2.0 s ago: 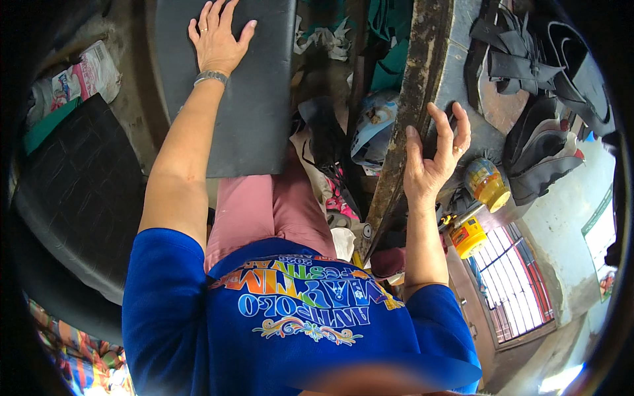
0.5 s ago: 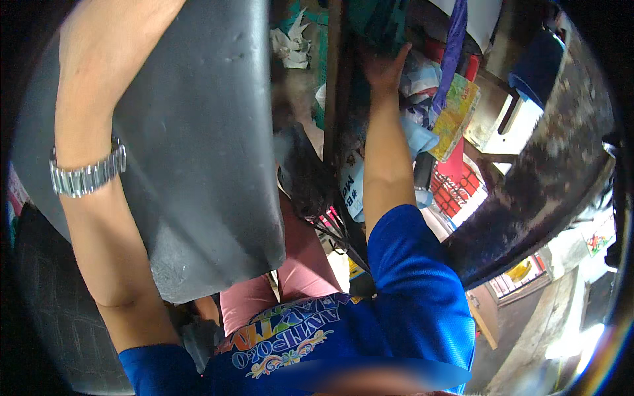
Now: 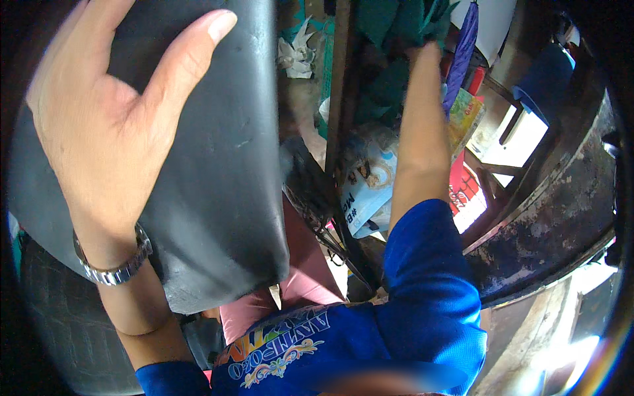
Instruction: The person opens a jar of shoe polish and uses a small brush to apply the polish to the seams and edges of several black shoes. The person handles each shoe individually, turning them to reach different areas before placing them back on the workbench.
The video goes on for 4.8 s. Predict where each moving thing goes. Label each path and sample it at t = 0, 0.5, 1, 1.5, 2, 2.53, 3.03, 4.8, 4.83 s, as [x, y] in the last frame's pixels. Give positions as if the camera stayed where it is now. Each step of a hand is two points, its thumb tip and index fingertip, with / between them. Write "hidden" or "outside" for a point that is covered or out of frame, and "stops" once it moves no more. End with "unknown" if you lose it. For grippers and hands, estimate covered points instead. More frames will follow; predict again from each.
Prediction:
green fabric sheets: [404, 24] [399, 22] [391, 24] [418, 28] [391, 38] [385, 43] [383, 40] [400, 34] [400, 34]
left hand: [186, 34]/outside [173, 29]/outside [165, 48]/outside [173, 27]/outside [155, 27]/outside [104, 88]/[121, 37] [139, 46]/outside [96, 86]/[124, 23] [87, 100]/[114, 34]
right hand: [402, 17]/[412, 10] [412, 34]/[403, 24] [363, 70]/[370, 60] [387, 27]/[395, 16] [372, 94]/[373, 84] [363, 79]/[367, 69] [392, 92]/[391, 87] [386, 38]/[386, 33] [391, 36]/[391, 31]

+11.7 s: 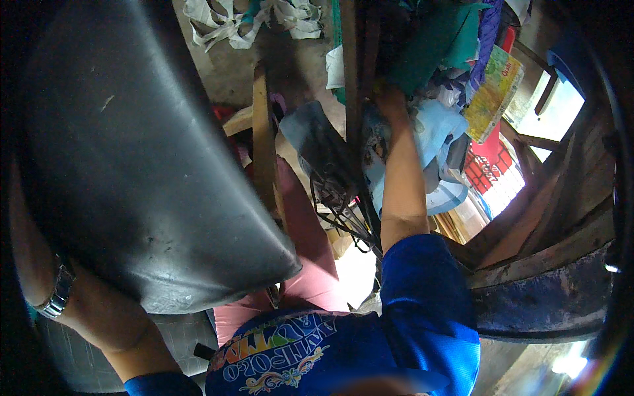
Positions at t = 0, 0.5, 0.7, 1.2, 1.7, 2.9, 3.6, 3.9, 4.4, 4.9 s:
Cheez Whiz glass jar: hidden [381, 100] [395, 114] [349, 228] [430, 337] [529, 314] [531, 299] [524, 271] [527, 265] [522, 271]
yellow jar lid: hidden hidden [418, 130] [367, 262] [407, 359] [519, 325] [523, 311] [518, 283] [518, 279] [519, 277]
right hand: [373, 88]/[375, 82] [392, 94]/[409, 97] [414, 119]/[412, 117] [397, 233]/[349, 226] [445, 328]/[389, 363] [500, 342]/[538, 304] [505, 329]/[540, 287] [507, 297]/[527, 267] [522, 283]/[530, 255] [523, 283]/[530, 249]

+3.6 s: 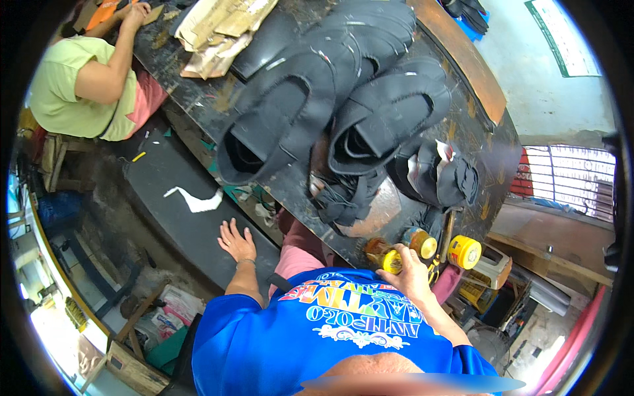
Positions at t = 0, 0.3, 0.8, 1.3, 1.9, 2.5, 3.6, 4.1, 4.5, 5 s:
Cheez Whiz glass jar: [379, 253] [386, 246] [384, 244] [387, 246] [385, 245] [388, 240] [421, 238] [420, 262] [417, 232] [409, 232]
yellow jar lid: [393, 261] [400, 253] [398, 251] [399, 250] [401, 243] [405, 236] [445, 243] [436, 268] [437, 225] [428, 230]
small jar with gold lid: [419, 242] [419, 242] [419, 242] [419, 242] [419, 242] [419, 242] [419, 242] [419, 242] [418, 243] [436, 275]
left hand: [246, 229]/[231, 219] [243, 239]/[234, 222] [194, 144]/[180, 151] [279, 109]/[282, 100] [345, 95]/[353, 89] [386, 115]/[392, 111] [389, 260]/[400, 235] [390, 276]/[405, 261] [393, 248]/[406, 227] [391, 249]/[402, 225]
right hand: [379, 273]/[396, 246] [382, 261]/[405, 242] [380, 251]/[408, 236] [382, 250]/[406, 233] [382, 244]/[403, 232] [387, 239]/[403, 233] [437, 234]/[432, 233] [445, 272]/[438, 257] [407, 244]/[431, 241] [433, 260]/[455, 267]

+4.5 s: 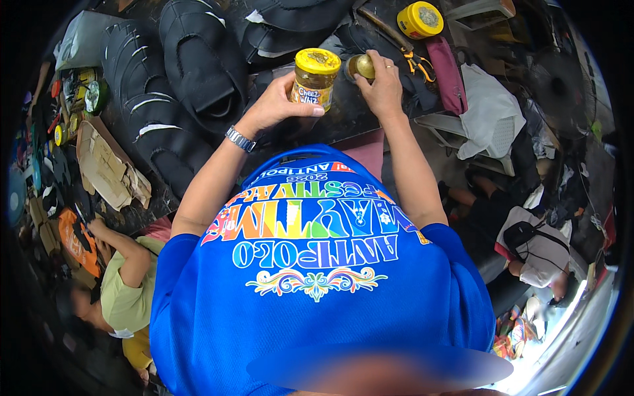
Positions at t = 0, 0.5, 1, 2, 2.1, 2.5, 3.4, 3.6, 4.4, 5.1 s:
Cheez Whiz glass jar: [313, 86] [319, 86] [334, 114] [324, 78] [328, 77] [339, 75] [333, 79] [332, 78] [338, 78] [338, 78]
yellow jar lid: [318, 61] [328, 66] [347, 92] [423, 86] [368, 108] [348, 98] hidden hidden [352, 97] [352, 97]
small jar with gold lid: [361, 67] [397, 76] [391, 78] stops
left hand: [320, 113]/[320, 81] [330, 109]/[323, 80] [343, 140]/[339, 113] [327, 97]/[329, 66] [331, 97]/[333, 65] [335, 93]/[341, 61] [319, 69]/[317, 64] [319, 70]/[316, 67] [56, 103]/[47, 103] [188, 97]/[189, 81]
right hand: [355, 77]/[368, 52] [379, 69]/[407, 49] [339, 90]/[345, 90] [446, 83]/[421, 68] [380, 95]/[365, 92] [360, 91]/[358, 87] [327, 94]/[337, 57] [325, 94]/[331, 62] [362, 89]/[378, 43] [257, 79]/[243, 64]

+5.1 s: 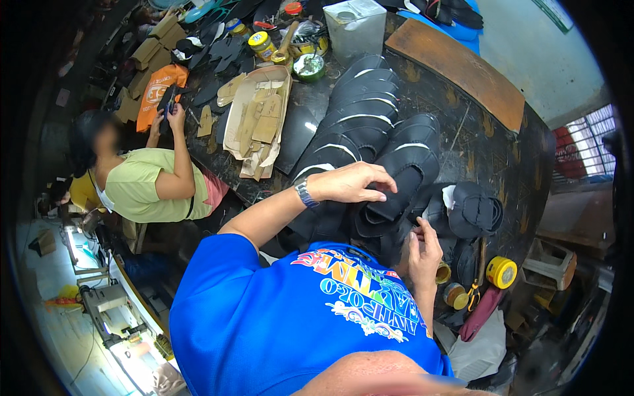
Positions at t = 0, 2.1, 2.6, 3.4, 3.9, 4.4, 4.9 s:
large glass jar of amber liquid: [294, 17] hidden [396, 190] [416, 266] [422, 274] [431, 261] [447, 276]
red jar lid: [293, 8] hidden [384, 171] [433, 261] [450, 275] [505, 374] [459, 317]
right hand: [414, 234]/[419, 218] [423, 207]/[429, 204] [420, 174]/[402, 164] [431, 259]/[446, 255] [463, 277]/[454, 259] [507, 392]/[527, 361] [479, 329]/[478, 307]

